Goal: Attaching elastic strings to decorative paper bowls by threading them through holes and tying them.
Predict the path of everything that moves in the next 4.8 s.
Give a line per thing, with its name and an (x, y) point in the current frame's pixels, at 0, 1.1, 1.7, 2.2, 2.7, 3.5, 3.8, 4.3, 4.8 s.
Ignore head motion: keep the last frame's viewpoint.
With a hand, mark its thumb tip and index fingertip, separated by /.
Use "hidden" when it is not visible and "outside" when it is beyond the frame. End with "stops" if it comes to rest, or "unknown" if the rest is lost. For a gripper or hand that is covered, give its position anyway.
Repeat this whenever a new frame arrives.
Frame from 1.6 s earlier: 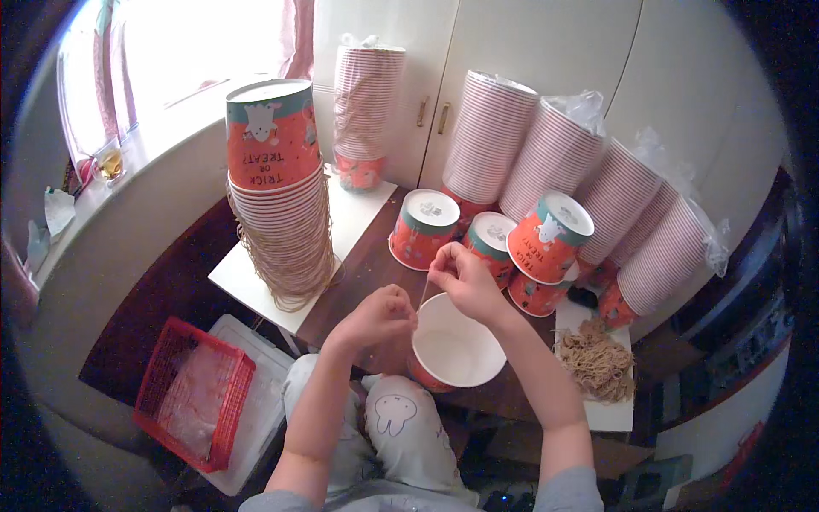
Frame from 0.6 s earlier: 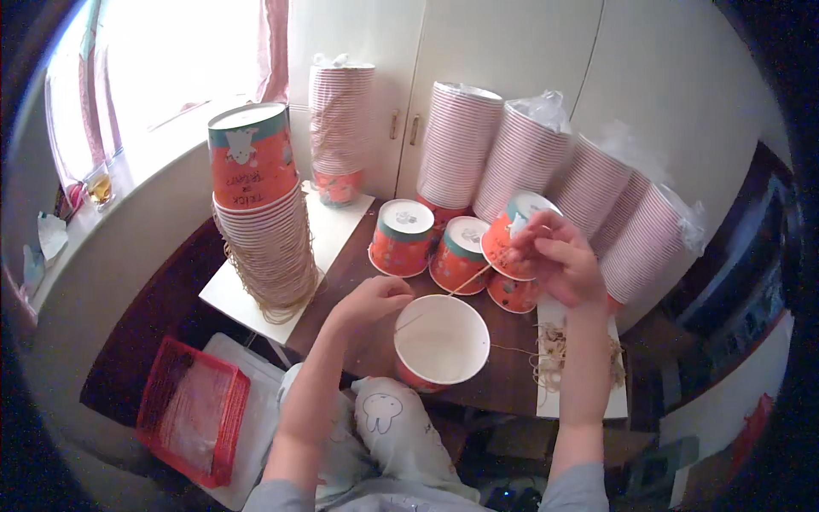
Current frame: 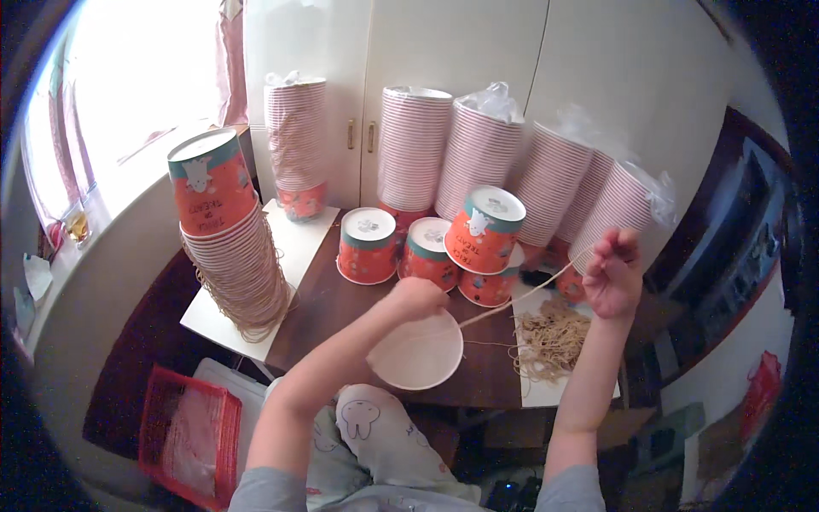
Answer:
tan elastic string: (531, 291) (426, 331) (421, 346) (423, 348) (425, 351) (421, 348) (412, 343) (368, 337) (395, 338)
left hand: (438, 312)/(434, 308) (364, 321)/(366, 316) (364, 333)/(367, 329) (359, 336)/(363, 331) (362, 346)/(363, 340) (362, 339)/(359, 336) (348, 329)/(344, 329) (313, 300)/(314, 300) (359, 314)/(360, 315)
right hand: (614, 268)/(627, 249) (393, 328)/(392, 324) (380, 347)/(383, 341) (374, 345)/(377, 342) (373, 344)/(378, 342) (378, 340)/(380, 332) (381, 340)/(379, 328) (374, 365)/(373, 333) (370, 348)/(367, 330)

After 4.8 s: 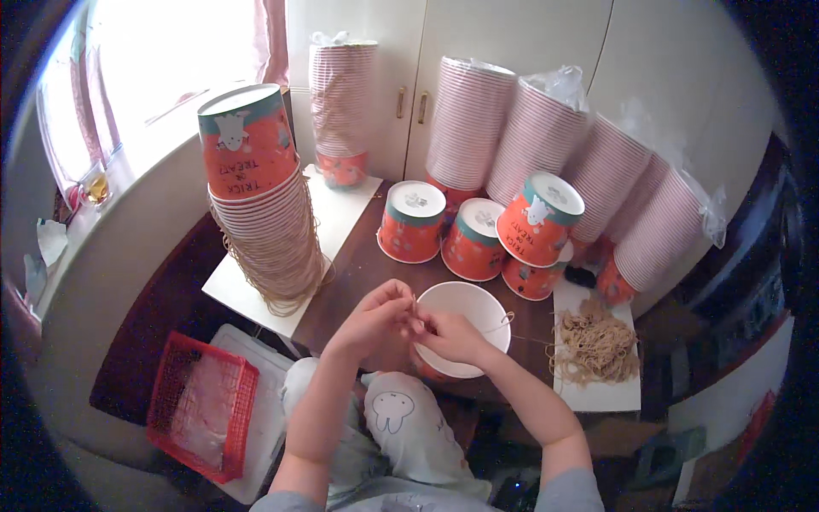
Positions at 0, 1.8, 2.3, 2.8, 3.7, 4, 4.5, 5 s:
left hand: (406, 298)/(408, 299) (435, 326)/(441, 333) (429, 331)/(438, 342) (430, 325)/(438, 340) (428, 323)/(430, 325) (417, 325)/(419, 322) (415, 317)/(411, 314) (409, 335)/(408, 325)
right hand: (411, 335)/(410, 314) (454, 314)/(451, 304) (444, 330)/(450, 320) (446, 332)/(447, 323) (411, 359)/(416, 355) (422, 345)/(429, 337) (422, 331)/(425, 326) (421, 330)/(429, 324)

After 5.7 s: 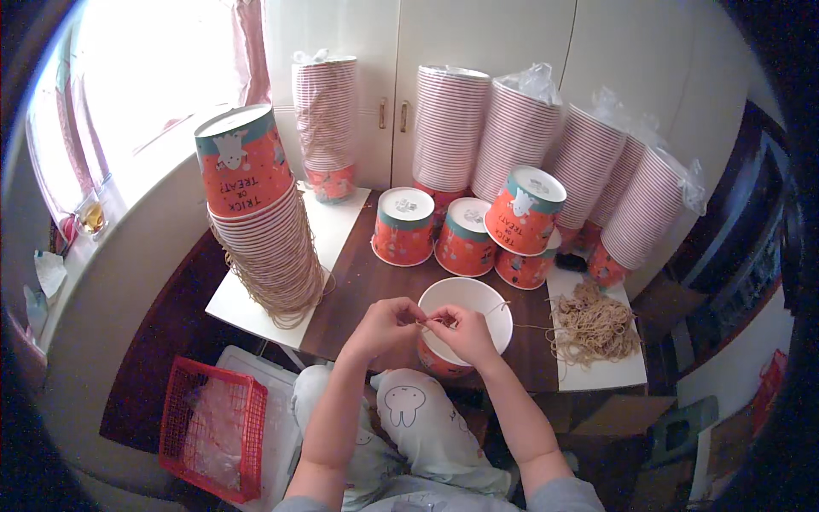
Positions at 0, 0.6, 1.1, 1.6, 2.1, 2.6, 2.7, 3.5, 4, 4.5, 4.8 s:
left hand: (418, 325)/(420, 318) (425, 320)/(422, 313) (429, 324)/(426, 313) (431, 328)/(429, 315) (425, 323)/(416, 314) (425, 319)/(413, 311) (425, 319)/(413, 311) (426, 316)/(423, 309) (427, 332)/(426, 327) (432, 321)/(433, 306) (432, 319)/(434, 301)
right hand: (428, 322)/(430, 317) (433, 324)/(433, 318) (437, 328)/(436, 324) (436, 327)/(436, 327) (437, 327)/(439, 323) (426, 337)/(440, 325) (424, 338)/(439, 324) (445, 320)/(450, 317) (450, 316)/(455, 313) (446, 333)/(448, 329) (447, 334)/(449, 331)

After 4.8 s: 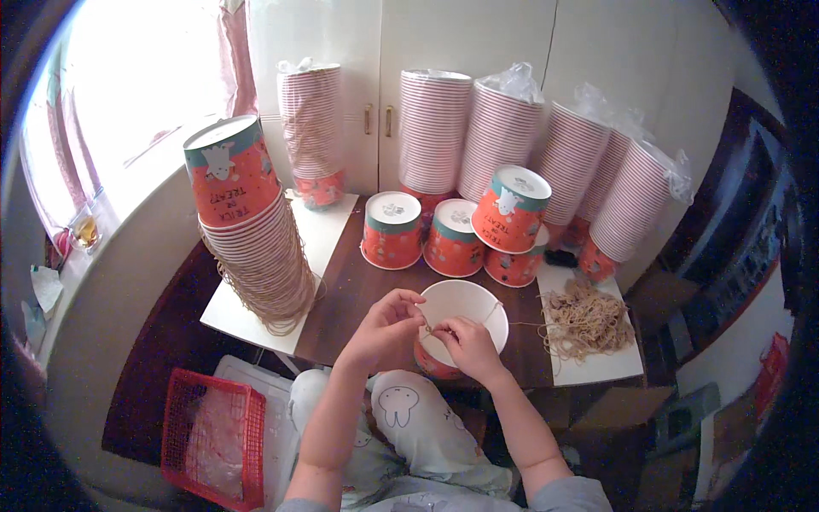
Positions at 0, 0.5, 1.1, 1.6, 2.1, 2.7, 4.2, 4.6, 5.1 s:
tan elastic string: (430, 329) (437, 333) (437, 329) (438, 329) (438, 330) (437, 332) (445, 329) stops
left hand: (421, 319)/(423, 301) (428, 335)/(428, 331) (430, 330)/(431, 328) (430, 328)/(430, 326) (430, 333)/(428, 331) (426, 331)/(424, 330) (436, 328)/(435, 327) stops
right hand: (438, 334)/(439, 331) (446, 330)/(448, 326) (439, 334)/(443, 328) (440, 336)/(445, 331) (444, 334)/(449, 329) (442, 335)/(445, 330) (453, 332)/(454, 326) (454, 334)/(455, 328) (454, 329)/(457, 321)

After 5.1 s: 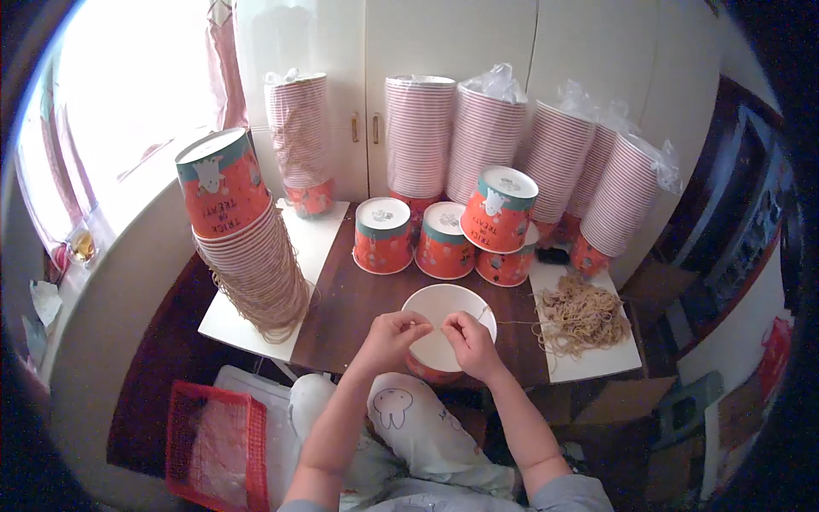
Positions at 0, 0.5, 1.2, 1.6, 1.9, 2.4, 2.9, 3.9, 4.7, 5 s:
orange trick-or-treat paper bowl: (449, 332) (449, 332) (449, 332) (449, 332) (449, 332) (449, 332) (449, 332) (449, 332) (444, 328) (423, 300)
tan elastic string: (438, 328) (436, 324) (438, 319) (451, 297) (475, 277) (436, 319) (433, 330) (440, 337) (444, 399) (443, 382)
left hand: (427, 328)/(426, 328) (426, 332)/(426, 323) (427, 335)/(422, 330) (418, 334)/(414, 329) (411, 339)/(408, 335) (401, 335)/(400, 332) (402, 334)/(402, 327) (396, 338)/(392, 338) (398, 313)/(387, 317) (383, 315)/(372, 320)
right hand: (445, 331)/(447, 323) (444, 328)/(446, 323) (445, 315)/(445, 315) (458, 289)/(457, 291) (494, 258)/(493, 260) (446, 318)/(434, 301) (412, 336)/(413, 334) (418, 335)/(421, 333) (433, 418)/(433, 403) (429, 406)/(431, 391)

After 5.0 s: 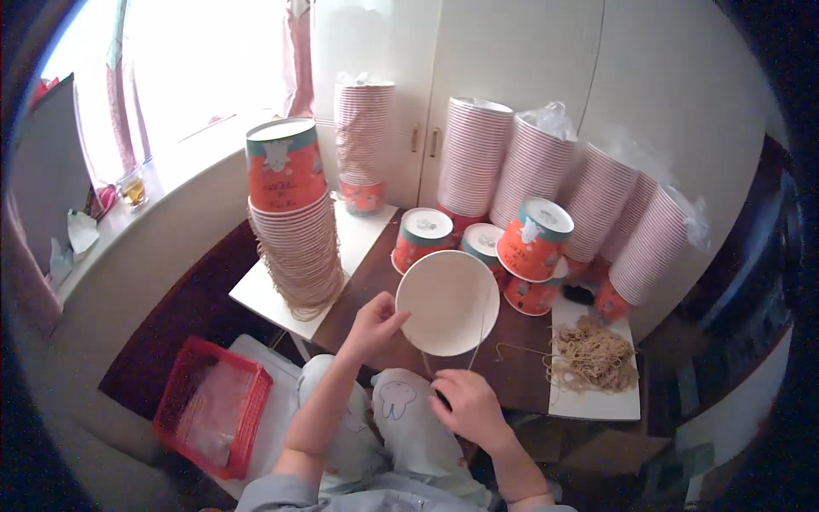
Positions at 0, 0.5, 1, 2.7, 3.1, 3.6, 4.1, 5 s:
orange trick-or-treat paper bowl: (447, 303) (441, 310) (437, 305) (281, 139) (286, 154) (284, 160) stops
tan elastic string: (448, 383) (439, 354) (438, 351) (297, 213) (311, 244) (327, 235) (326, 219) (329, 220)
left hand: (408, 311)/(397, 315) (407, 325)/(396, 331) (401, 321)/(393, 328) (242, 178)/(241, 172) (265, 157)/(256, 127) (276, 152)/(275, 134) (282, 151)/(281, 135) (285, 147)/(277, 139)
right hand: (430, 402)/(435, 389) (417, 359)/(419, 353) (415, 358)/(414, 353) (303, 212)/(298, 210) (317, 235)/(313, 232) (331, 226)/(329, 224) (327, 194)/(329, 197) (336, 193)/(333, 196)

